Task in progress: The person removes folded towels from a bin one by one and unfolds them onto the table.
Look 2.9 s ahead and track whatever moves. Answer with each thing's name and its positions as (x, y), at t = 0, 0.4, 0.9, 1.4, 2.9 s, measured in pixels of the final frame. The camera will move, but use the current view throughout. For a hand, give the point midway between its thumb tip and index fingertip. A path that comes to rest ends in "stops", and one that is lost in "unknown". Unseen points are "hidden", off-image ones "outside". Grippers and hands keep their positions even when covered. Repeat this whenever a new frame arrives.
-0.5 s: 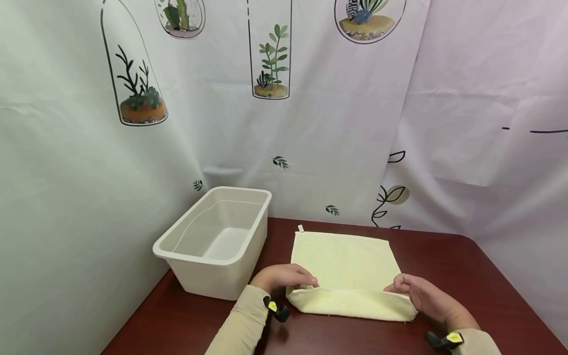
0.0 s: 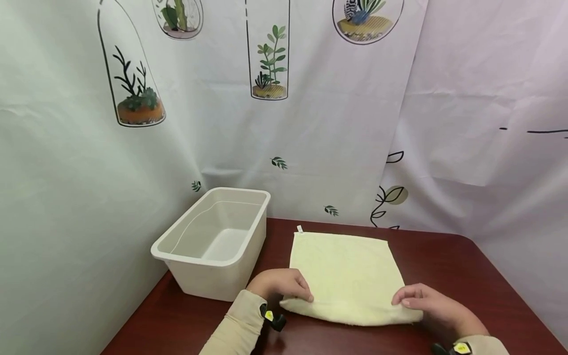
left hand: (308, 305) (314, 280) (321, 258) (321, 258) (313, 246)
right hand: (398, 308) (386, 284) (370, 255) (360, 257) (363, 251)

